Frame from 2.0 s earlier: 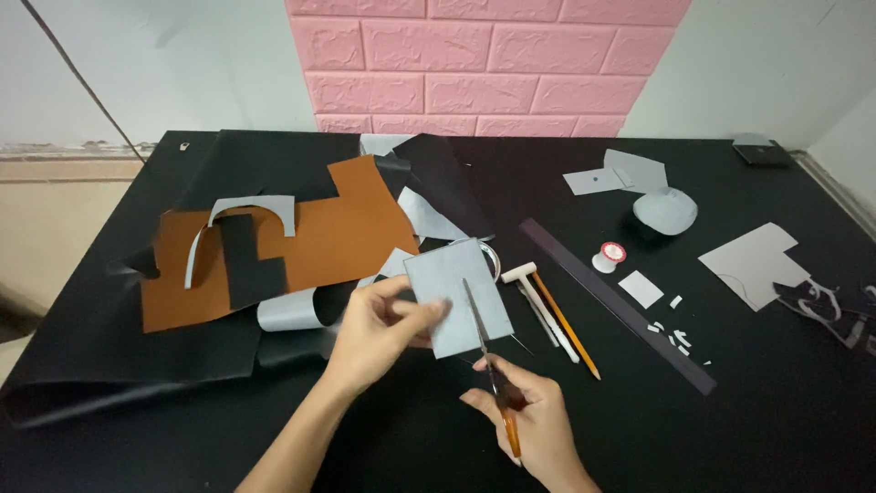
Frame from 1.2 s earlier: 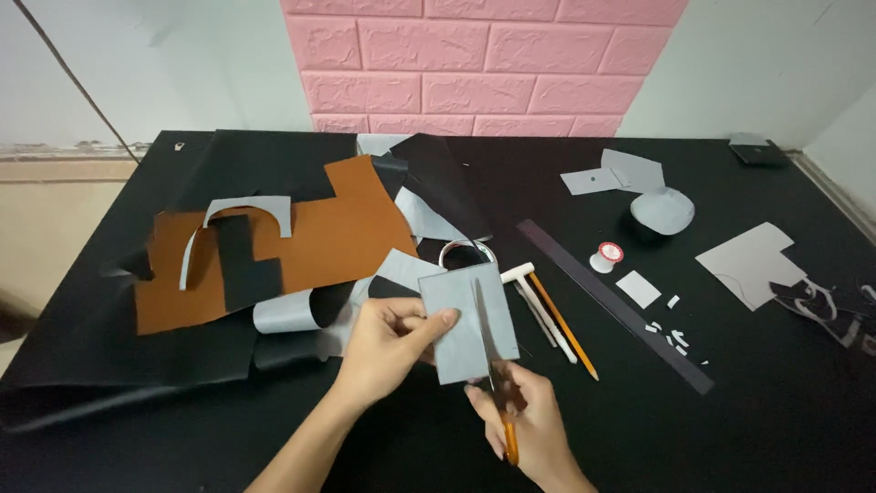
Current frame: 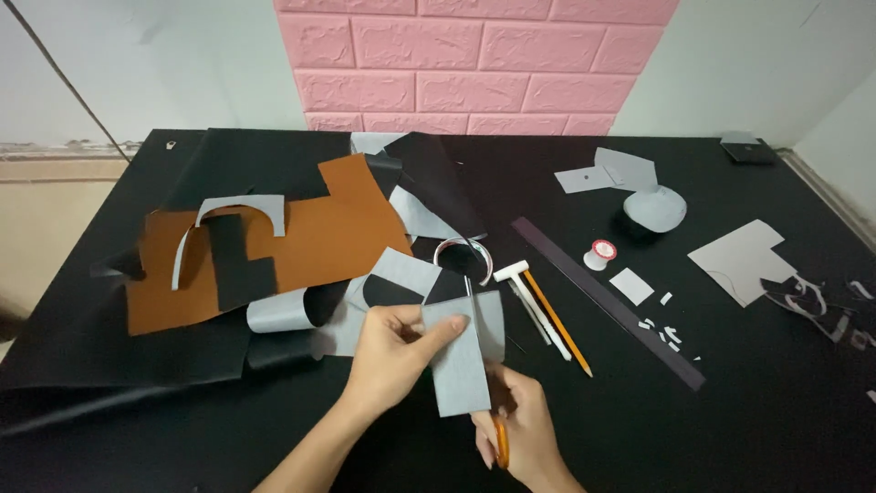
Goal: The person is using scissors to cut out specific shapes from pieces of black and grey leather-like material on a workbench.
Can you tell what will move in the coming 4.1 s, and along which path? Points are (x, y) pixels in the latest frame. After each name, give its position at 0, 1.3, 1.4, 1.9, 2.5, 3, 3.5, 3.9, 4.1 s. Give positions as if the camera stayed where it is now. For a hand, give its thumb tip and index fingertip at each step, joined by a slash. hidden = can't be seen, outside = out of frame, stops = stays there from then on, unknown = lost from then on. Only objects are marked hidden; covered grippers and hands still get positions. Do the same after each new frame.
orange-handled scissors: (498, 422) (498, 312) (541, 302) (734, 299) (503, 266) (497, 276) stops
black and grey leather rectangle: (457, 355) (428, 307) (430, 304) (447, 318) (431, 282) (429, 308) stops
wide grey leather offcut: (491, 326) (473, 329) (507, 315) (607, 323) (729, 333) stops
left hand: (462, 319)/(450, 348) (418, 293)/(406, 308) (419, 298)/(404, 310) (428, 305)/(439, 290) (424, 294)/(418, 258) (434, 301)/(424, 278) (438, 299)/(425, 281) (426, 288)/(422, 278) (424, 288)/(422, 279)
right hand: (462, 400)/(458, 381) (478, 355)/(499, 343) (511, 347)/(537, 326) (700, 322)/(725, 330) (451, 292)/(474, 271) (444, 308)/(470, 284) stops

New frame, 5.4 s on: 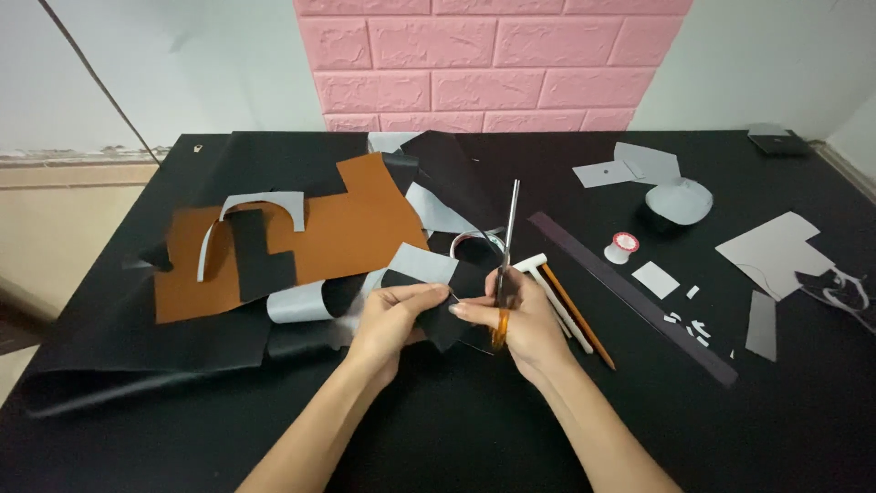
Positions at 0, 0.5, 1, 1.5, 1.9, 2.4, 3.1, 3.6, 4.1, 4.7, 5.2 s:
orange-handled scissors: (504, 274) (505, 280) (509, 281) (502, 270) (447, 313) (444, 315) (444, 317) (447, 316) (450, 315) (492, 353) (642, 305)
black and grey leather rectangle: (443, 320) (445, 315) (450, 297) (435, 283) (389, 253) (399, 259) (395, 259) (397, 258) (412, 270) (455, 304) (442, 293)
left hand: (447, 291)/(447, 286) (451, 277)/(441, 270) (456, 289)/(451, 282) (435, 278)/(435, 283) (389, 247)/(385, 240) (399, 253)/(394, 245) (398, 252)/(394, 248) (395, 253)/(395, 254) (413, 265)/(410, 264) (460, 300)/(453, 311) (447, 292)/(447, 292)
right hand: (453, 309)/(485, 294) (456, 312)/(489, 297) (452, 298)/(493, 292) (463, 280)/(472, 278) (415, 328)/(422, 319) (418, 332)/(423, 335) (416, 334)/(432, 340) (417, 331)/(434, 350) (420, 327)/(436, 343) (459, 369)/(483, 394) (611, 300)/(610, 332)

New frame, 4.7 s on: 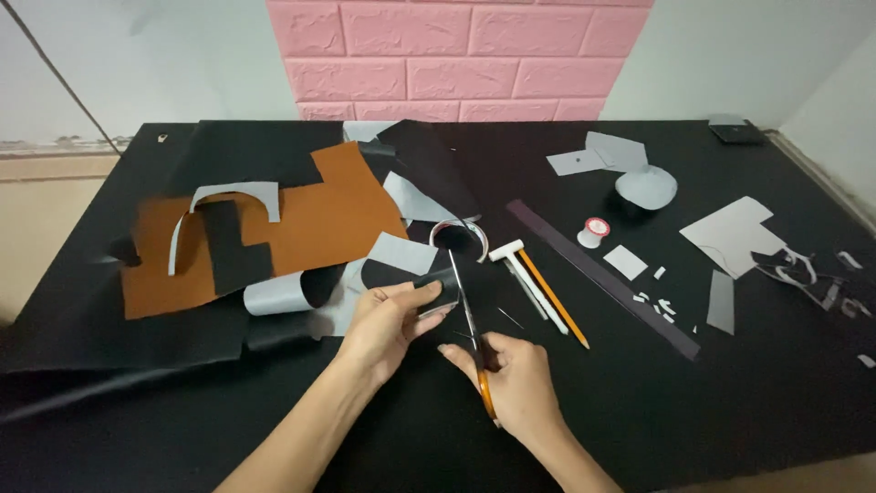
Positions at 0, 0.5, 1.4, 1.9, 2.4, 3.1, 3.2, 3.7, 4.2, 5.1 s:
orange-handled scissors: (474, 337) (613, 285) (606, 263) (596, 247) (475, 280) (515, 283) (512, 283) (486, 267) (513, 262) (515, 272)
black and grey leather rectangle: (437, 290) (423, 280) (427, 281) (448, 298) (444, 318) (433, 272) (428, 271) (404, 252) (440, 278) (434, 278)
left hand: (441, 286)/(434, 297) (427, 279)/(427, 279) (428, 277)/(429, 279) (449, 307)/(445, 268) (447, 344)/(456, 257) (435, 277)/(431, 309) (430, 276)/(415, 316) (410, 259)/(411, 275) (442, 282)/(439, 273) (413, 265)/(424, 269)
right hand: (442, 353)/(466, 376) (585, 281)/(584, 312) (608, 291)/(613, 278) (542, 276)/(565, 262) (450, 332)/(463, 300) (455, 281)/(490, 289) (451, 283)/(486, 289) (437, 280)/(461, 271) (452, 283)/(482, 275) (449, 289)/(475, 285)

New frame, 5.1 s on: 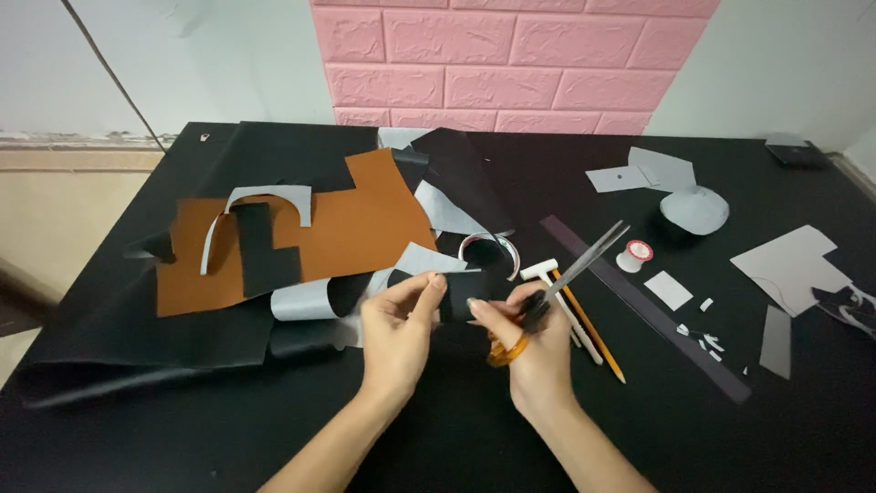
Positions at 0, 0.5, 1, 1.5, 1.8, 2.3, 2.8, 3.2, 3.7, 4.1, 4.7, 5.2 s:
orange-handled scissors: (547, 294) (535, 296) (446, 335) (447, 343) (446, 343) (444, 342) (446, 343) (449, 344) (449, 331) (447, 329) (457, 328) (455, 330)
black and grey leather rectangle: (461, 294) (456, 298) (383, 262) (415, 279) (417, 281) (415, 280) (417, 280) (415, 279) (425, 286) (425, 286) (437, 293) (434, 294)
left hand: (440, 280)/(451, 284) (433, 287)/(434, 293) (354, 260)/(358, 269) (386, 274)/(389, 281) (391, 277)/(391, 281) (391, 273)/(390, 282) (389, 273)/(390, 282) (390, 271)/(391, 281) (399, 279)/(400, 287) (398, 277)/(399, 289) (416, 283)/(418, 293) (414, 283)/(417, 293)
right hand: (476, 307)/(504, 305) (465, 313)/(491, 305) (414, 354)/(421, 353) (412, 355)/(422, 356) (410, 358)/(424, 358) (407, 356)/(419, 358) (410, 359)/(426, 364) (427, 367)/(421, 359) (429, 359)/(434, 361) (428, 351)/(435, 357) (435, 346)/(435, 344) (441, 350)/(448, 363)

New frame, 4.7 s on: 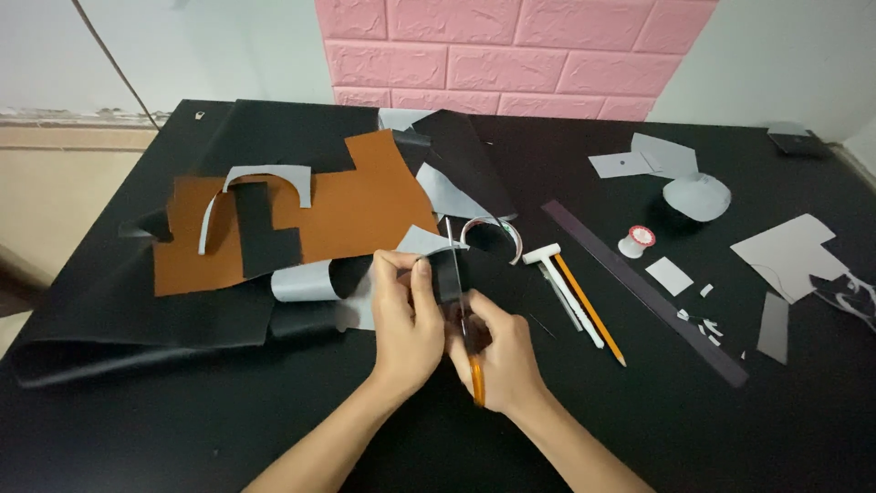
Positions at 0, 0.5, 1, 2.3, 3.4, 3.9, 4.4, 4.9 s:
orange-handled scissors: (463, 311) (459, 313) (504, 264) (545, 260) (557, 259) (547, 261) (474, 295) (473, 297)
black and grey leather rectangle: (443, 275) (438, 277) (443, 274) (472, 300) (480, 277) (477, 279) (424, 235) (439, 252)
narrow bent grey leather strip: hidden hidden (484, 267) (726, 290) stops
left hand: (422, 264)/(424, 275) (418, 265)/(421, 276) (438, 259)/(444, 264) (462, 284)/(460, 290) (469, 273)/(468, 267) (470, 281)/(467, 272) (417, 240)/(411, 231) (436, 254)/(430, 245)
right hand: (440, 328)/(440, 326) (445, 333)/(452, 346) (475, 296)/(496, 260) (516, 287)/(519, 259) (494, 276)/(528, 260) (488, 279)/(516, 262) (440, 315)/(451, 293) (444, 317)/(455, 306)

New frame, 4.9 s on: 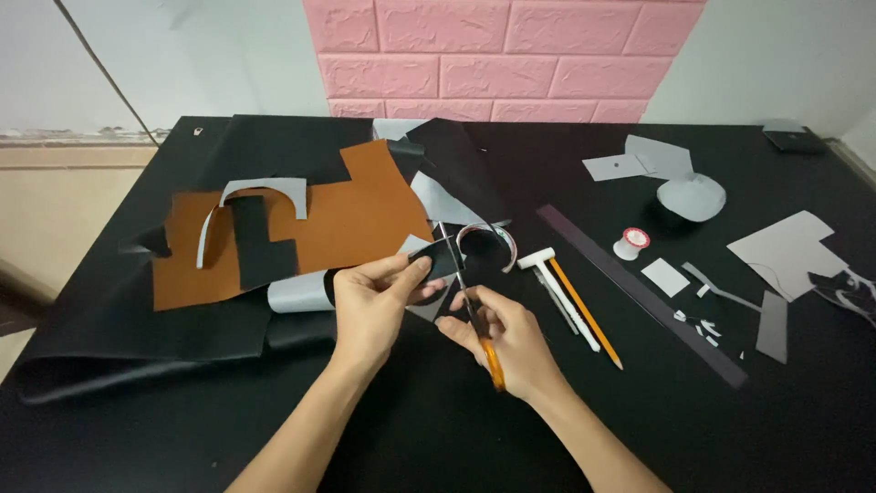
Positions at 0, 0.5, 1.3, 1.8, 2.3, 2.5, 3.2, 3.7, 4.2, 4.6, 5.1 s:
orange-handled scissors: (468, 304) (468, 306) (471, 307) (465, 319) (468, 312) (469, 316) (460, 263) (461, 263) (732, 251) (657, 226) (515, 265)
black and grey leather rectangle: (434, 260) (434, 261) (441, 270) (435, 284) (443, 286) (441, 288) (398, 249) (418, 247) (437, 265) (451, 263) (460, 284)
left hand: (430, 263)/(424, 253) (434, 261)/(429, 254) (440, 271)/(435, 265) (432, 282)/(431, 285) (438, 286)/(434, 297) (435, 286)/(431, 294) (397, 249)/(386, 249) (417, 248)/(410, 238) (432, 265)/(435, 276) (435, 268)/(442, 238) (462, 291)/(460, 268)
right hand: (439, 325)/(451, 314) (436, 320)/(454, 329) (438, 317)/(455, 336) (434, 322)/(467, 352) (437, 309)/(466, 349) (436, 312)/(458, 347) (467, 292)/(463, 275) (467, 293)/(473, 270) (701, 279)/(724, 258) (641, 257)/(653, 244) (479, 293)/(497, 263)

